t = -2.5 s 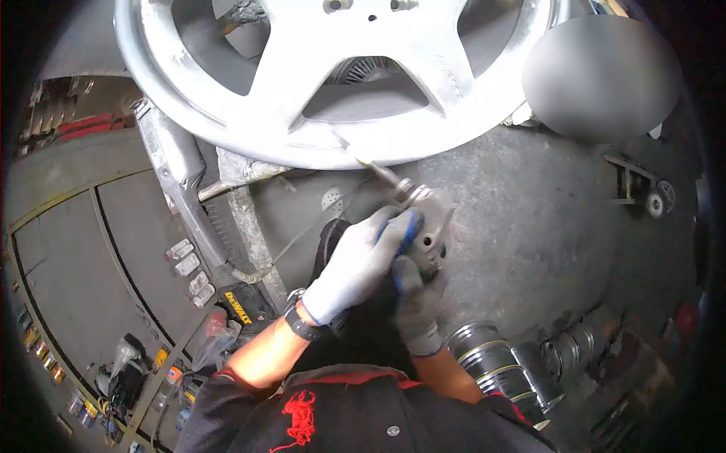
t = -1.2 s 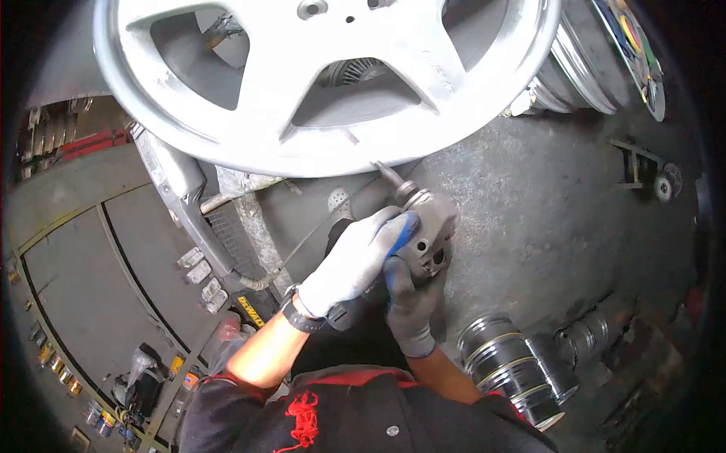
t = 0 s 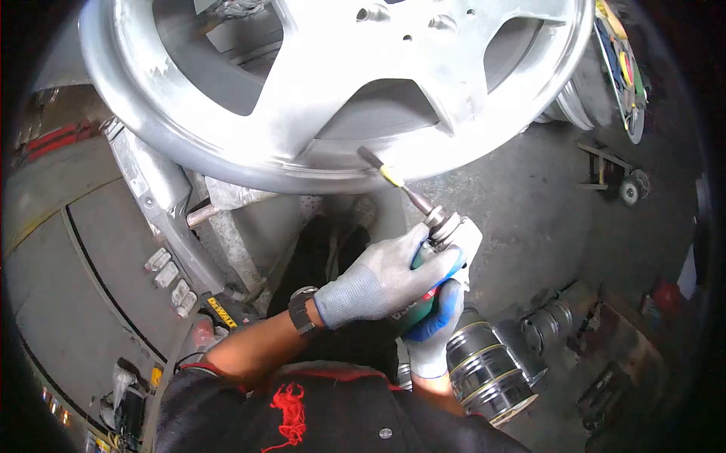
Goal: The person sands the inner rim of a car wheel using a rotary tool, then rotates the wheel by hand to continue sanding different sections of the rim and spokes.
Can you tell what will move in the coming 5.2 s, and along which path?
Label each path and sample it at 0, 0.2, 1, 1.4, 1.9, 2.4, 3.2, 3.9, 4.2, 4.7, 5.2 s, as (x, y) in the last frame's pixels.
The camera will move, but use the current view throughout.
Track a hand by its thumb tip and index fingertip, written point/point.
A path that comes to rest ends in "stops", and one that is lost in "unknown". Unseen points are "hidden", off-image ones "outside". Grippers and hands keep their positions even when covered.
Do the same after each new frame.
angle grinder with sanding bit: (449, 251) (472, 245) (478, 246) (426, 253) (490, 241) (434, 250) (460, 242) (485, 229) (470, 230) (485, 220) (484, 217)
left hand: (453, 255)/(442, 237) (475, 249)/(465, 233) (476, 247)/(468, 239) (423, 264)/(414, 252) (485, 241)/(481, 239) (421, 255)/(427, 236) (443, 243)/(452, 236) (478, 224)/(477, 225) (458, 227)/(466, 225) (473, 212)/(474, 216) (469, 213)/(473, 213)
right hand: (455, 276)/(447, 235) (478, 266)/(473, 233) (477, 270)/(476, 240) (416, 284)/(401, 254) (466, 262)/(491, 243) (408, 283)/(444, 251) (429, 272)/(474, 249) (466, 253)/(492, 233) (442, 258)/(485, 236) (466, 243)/(495, 225) (463, 246)/(489, 224)

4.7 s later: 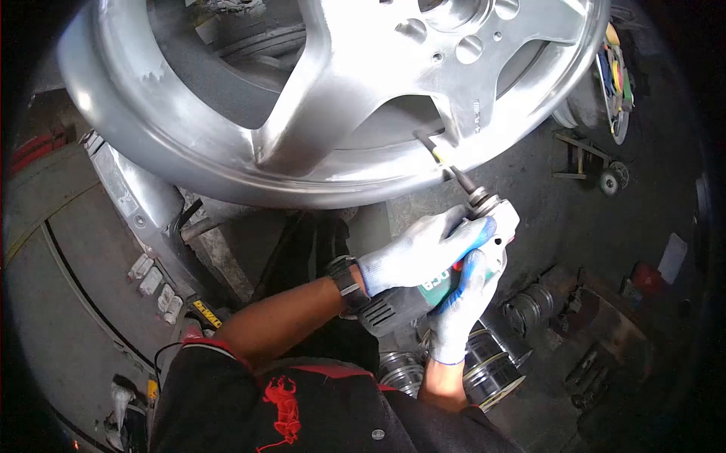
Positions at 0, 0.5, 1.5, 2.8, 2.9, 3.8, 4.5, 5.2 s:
angle grinder with sanding bit: (488, 229) (487, 227) (493, 229) (480, 229) (491, 225) (490, 231) (448, 236) (461, 265)
left hand: (480, 225)/(476, 224) (477, 226)/(476, 222) (488, 226)/(475, 224) (476, 229)/(463, 215) (482, 227)/(469, 210) (479, 233)/(467, 213) (436, 245)/(431, 219) (440, 274)/(434, 248)
right hand: (472, 252)/(494, 231) (469, 255)/(488, 231) (489, 251)/(484, 224) (464, 260)/(487, 226) (477, 256)/(495, 223) (469, 268)/(493, 230) (414, 290)/(454, 230) (426, 315)/(471, 246)

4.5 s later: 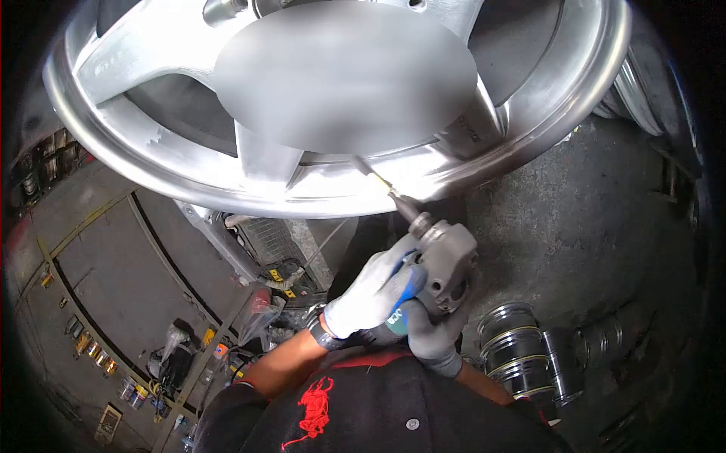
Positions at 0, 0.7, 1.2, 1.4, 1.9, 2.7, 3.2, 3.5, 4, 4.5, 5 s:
angle grinder with sanding bit: (444, 258) (456, 295) (457, 295) (471, 283) (418, 290) (447, 281) (459, 275) (492, 267) (477, 271) (460, 272) (381, 286)
left hand: (417, 267)/(427, 236) (426, 299)/(437, 267) (426, 351)/(482, 300) (446, 334)/(489, 298) (398, 341)/(455, 268) (426, 329)/(472, 266) (437, 326)/(476, 280) (459, 320)/(494, 278) (445, 325)/(483, 283) (429, 330)/(469, 290) (367, 341)/(408, 291)
right hand: (389, 309)/(459, 251) (402, 337)/(465, 277) (433, 317)/(481, 277) (448, 304)/(492, 265) (410, 324)/(429, 260) (431, 322)/(475, 248) (437, 319)/(485, 249) (460, 307)/(523, 245) (445, 311)/(507, 246) (434, 315)/(493, 243) (377, 320)/(397, 262)

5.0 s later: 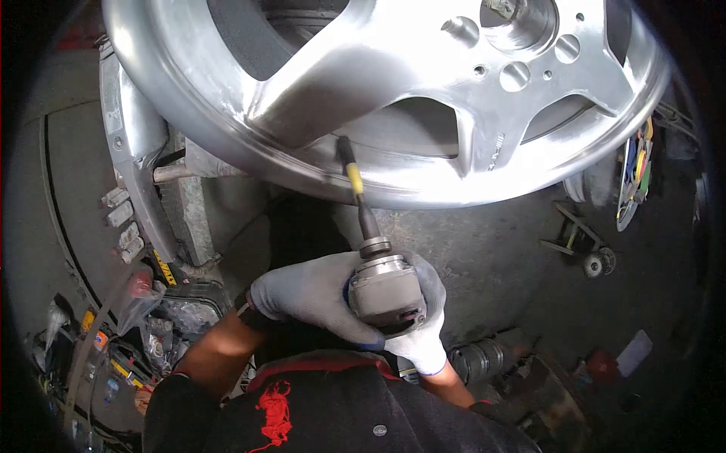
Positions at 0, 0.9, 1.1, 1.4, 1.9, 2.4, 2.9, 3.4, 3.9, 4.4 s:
angle grinder with sanding bit: (385, 287) (388, 282) (371, 285) (425, 283) (359, 288) (382, 286) (357, 288) (365, 283) (345, 279) (404, 277)
left hand: (382, 344)/(417, 292) (372, 337)/(407, 293) (359, 342)/(393, 292) (403, 325)/(435, 290) (335, 348)/(379, 291) (351, 339)/(397, 289) (327, 344)/(377, 290) (338, 334)/(382, 278) (326, 333)/(367, 282) (380, 320)/(416, 283)
right hand: (359, 323)/(407, 264) (356, 319)/(416, 262) (340, 320)/(395, 260) (380, 317)/(453, 264) (330, 320)/(384, 262) (339, 320)/(408, 268) (315, 314)/(373, 264) (314, 313)/(376, 260) (301, 310)/(371, 256) (357, 300)/(431, 259)

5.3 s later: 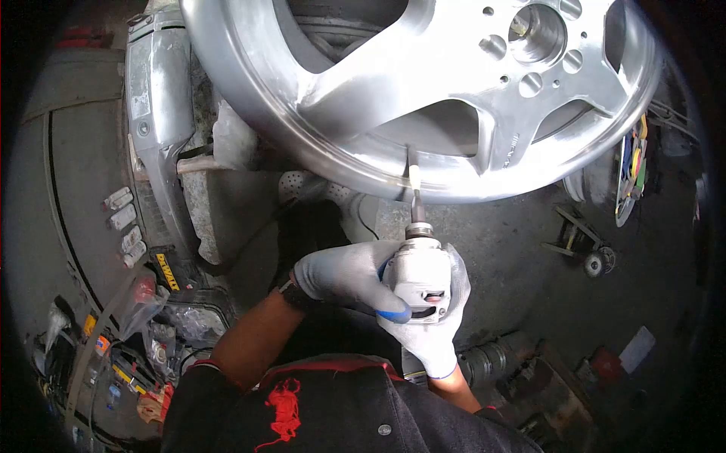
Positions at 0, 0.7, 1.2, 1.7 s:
angle grinder with sanding bit: (420, 273) (384, 271) (375, 273) (390, 274)
left hand: (398, 321)/(434, 269) (372, 323)/(406, 273) (346, 330)/(394, 265) (364, 324)/(411, 269)
right hand: (371, 308)/(445, 252) (345, 303)/(411, 246) (341, 302)/(393, 247) (360, 303)/(408, 248)

